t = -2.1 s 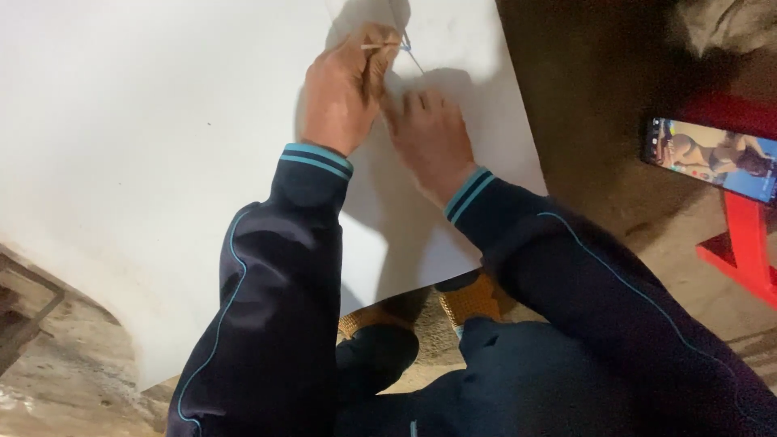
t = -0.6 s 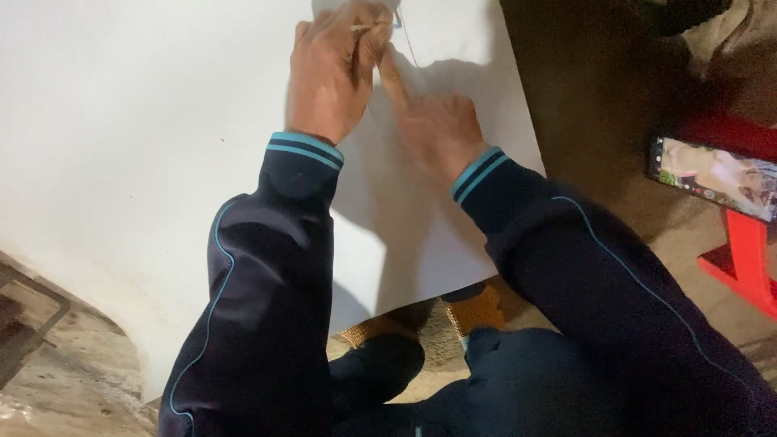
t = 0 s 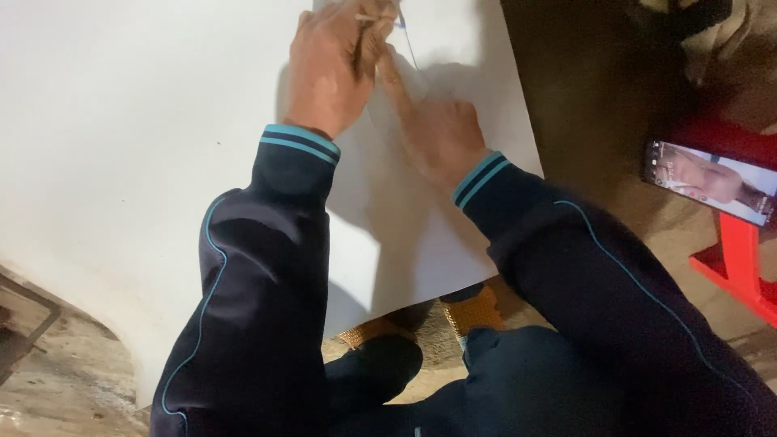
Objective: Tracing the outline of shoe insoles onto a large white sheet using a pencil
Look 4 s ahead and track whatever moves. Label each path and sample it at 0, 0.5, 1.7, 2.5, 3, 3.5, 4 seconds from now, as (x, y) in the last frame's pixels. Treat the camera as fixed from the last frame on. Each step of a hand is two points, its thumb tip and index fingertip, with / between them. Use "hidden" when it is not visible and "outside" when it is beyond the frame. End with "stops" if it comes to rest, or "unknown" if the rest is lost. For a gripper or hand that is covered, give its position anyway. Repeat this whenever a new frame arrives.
thin white pen: (379, 19) hidden outside outside outside (327, 12) (312, 29)
left hand: (373, 24)/(377, 39) outside outside outside/(359, 7) outside unknown
right hand: (417, 125)/(386, 53) (425, 122)/(385, 50) (404, 85)/(370, 56) (410, 98)/(371, 57) (412, 95)/(374, 60) (407, 87)/(374, 52) (398, 69)/(377, 49)

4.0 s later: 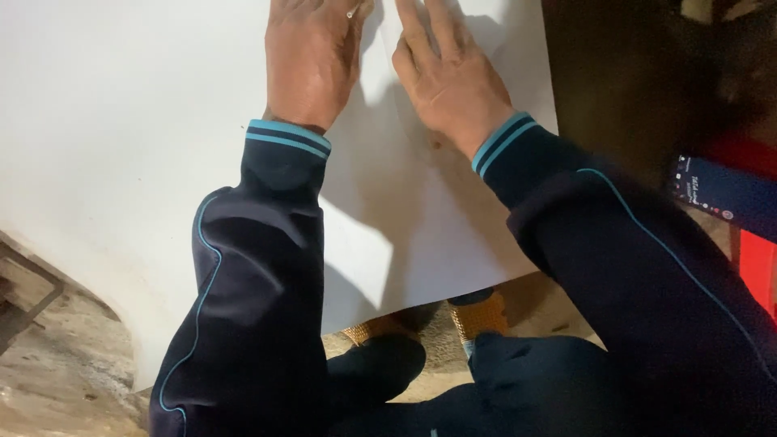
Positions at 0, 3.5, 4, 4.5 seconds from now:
thin white pen: (353, 11) (433, 186) (404, 159) (385, 101)
left hand: outside (429, 182)/(447, 168) (413, 157)/(414, 153) (398, 105)/(394, 107)

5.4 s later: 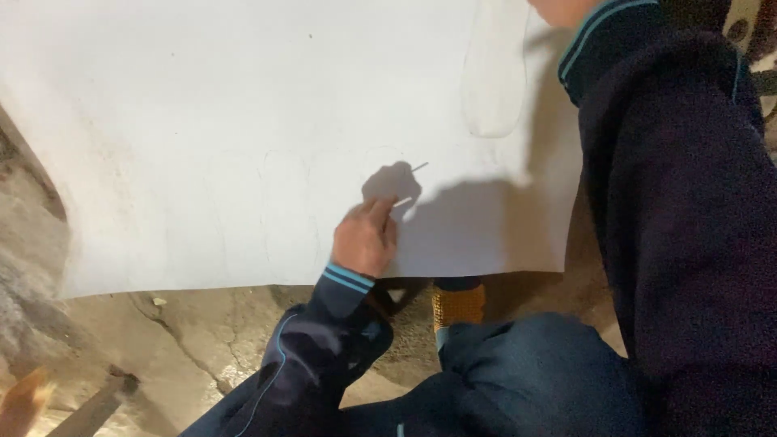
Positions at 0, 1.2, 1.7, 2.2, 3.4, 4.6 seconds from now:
thin white pen: (399, 204) (413, 226) (417, 226) (423, 219) (399, 107) (385, 111)
translucent insole template: hidden hidden hidden (474, 24) (447, 48) (447, 57)
left hand: (391, 219)/(394, 202) (407, 238)/(414, 222) (409, 238)/(415, 220) (412, 230)/(421, 214) (413, 118)/(401, 129) (397, 126)/(401, 119)

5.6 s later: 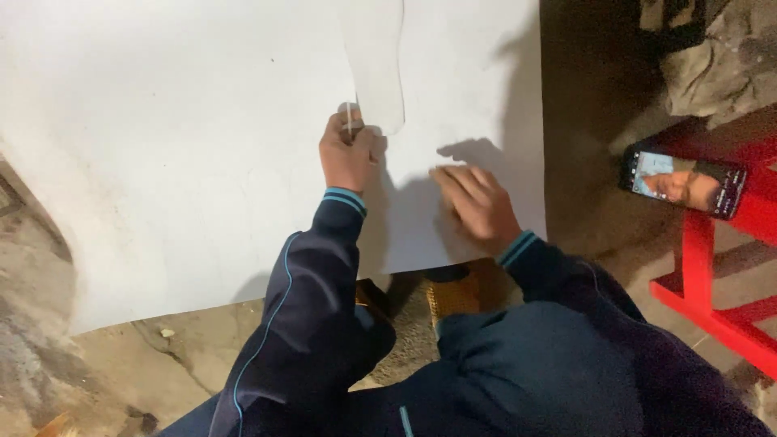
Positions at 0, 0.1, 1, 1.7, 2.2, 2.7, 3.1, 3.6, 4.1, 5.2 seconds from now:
thin white pen: (350, 120) (352, 121) (352, 108) (355, 112) (355, 108) (354, 111) (359, 115) (359, 116) (360, 114) (360, 179)
translucent insole template: (374, 56) (375, 56) (377, 65) (382, 65) (382, 66) (384, 71) (380, 67) (380, 63) (382, 68) (388, 83)
left hand: (366, 131)/(363, 120) (366, 132)/(363, 120) (369, 118)/(362, 103) (374, 120)/(368, 106) (375, 116)/(363, 106) (370, 114)/(370, 104) (375, 122)/(367, 121) (375, 121)/(359, 108) (375, 122)/(369, 120) (369, 174)/(374, 200)
right hand: (443, 196)/(433, 174) (438, 174)/(430, 158) (431, 144)/(415, 125) (427, 147)/(414, 130) (428, 146)/(416, 128) (433, 147)/(416, 123) (420, 117)/(418, 81) (417, 99)/(410, 52) (412, 99)/(409, 51) (405, 114)/(418, 48)

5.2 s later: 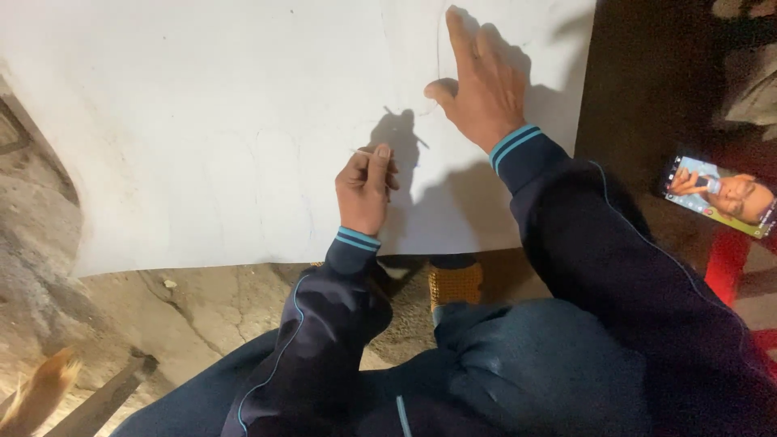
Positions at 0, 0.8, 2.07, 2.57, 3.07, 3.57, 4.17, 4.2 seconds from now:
thin white pen: (374, 154) (396, 134) (405, 131) (390, 134) (375, 123) (365, 100) (365, 47) (365, 43)
left hand: (384, 149)/(386, 178) (404, 132)/(410, 121) (410, 130)/(416, 121) (398, 132)/(404, 124) (384, 121)/(390, 121) (373, 95)/(376, 103) (375, 48)/(372, 58) (375, 45)/(371, 55)

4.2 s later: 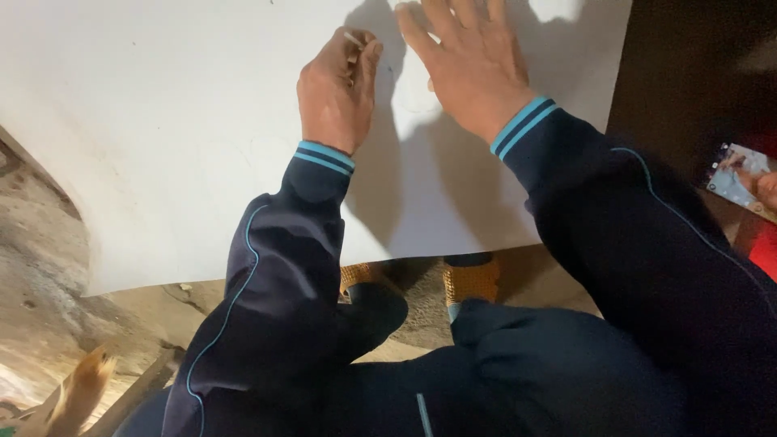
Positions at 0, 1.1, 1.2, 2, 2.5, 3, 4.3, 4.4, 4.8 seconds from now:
thin white pen: (361, 44) outside outside outside outside outside outside outside outside
left hand: (372, 45)/(369, 56) outside outside outside outside outside outside outside outside
right hand: (443, 64)/(403, 5) (441, 49)/outside (436, 37)/outside (433, 43)/outside (432, 45)/outside (415, 92)/(394, 29) (408, 73)/outside (406, 69)/outside (409, 61)/outside

